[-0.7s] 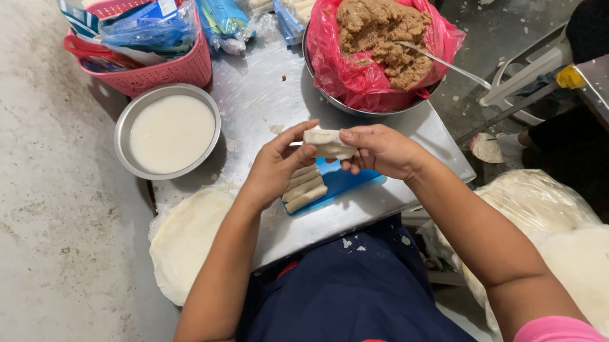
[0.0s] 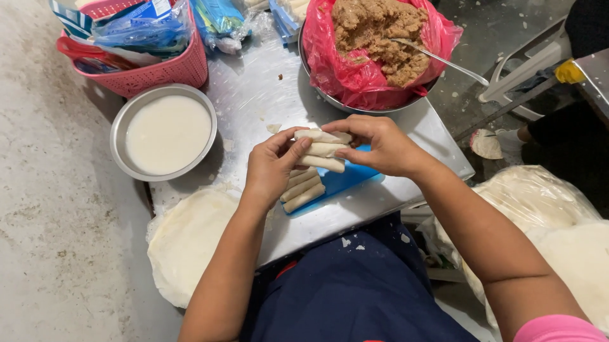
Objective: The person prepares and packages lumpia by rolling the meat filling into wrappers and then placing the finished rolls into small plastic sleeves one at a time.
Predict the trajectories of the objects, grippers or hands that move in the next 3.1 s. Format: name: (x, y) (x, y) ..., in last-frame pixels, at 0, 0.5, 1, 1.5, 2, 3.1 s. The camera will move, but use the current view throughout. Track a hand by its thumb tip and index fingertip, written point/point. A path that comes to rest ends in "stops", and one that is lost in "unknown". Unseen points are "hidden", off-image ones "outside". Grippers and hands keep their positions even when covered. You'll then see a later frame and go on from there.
bunch of three lumpia rolls: (322, 149) (319, 146) (325, 152) (332, 154) (323, 157) (284, 115)
blue plastic sleeve: (333, 180) (333, 180) (333, 180) (333, 180) (333, 180) (274, 131)
row of several lumpia rolls: (301, 186) (301, 186) (301, 186) (301, 186) (301, 186) (234, 129)
left hand: (311, 139)/(308, 129) (306, 136)/(302, 128) (326, 172)/(314, 130) (306, 160)/(300, 142) (312, 166)/(304, 143) (258, 253)/(235, 220)
right hand: (338, 154)/(326, 128) (327, 168)/(327, 134) (336, 166)/(328, 130) (341, 160)/(333, 135) (333, 166)/(328, 146) (238, 153)/(244, 109)

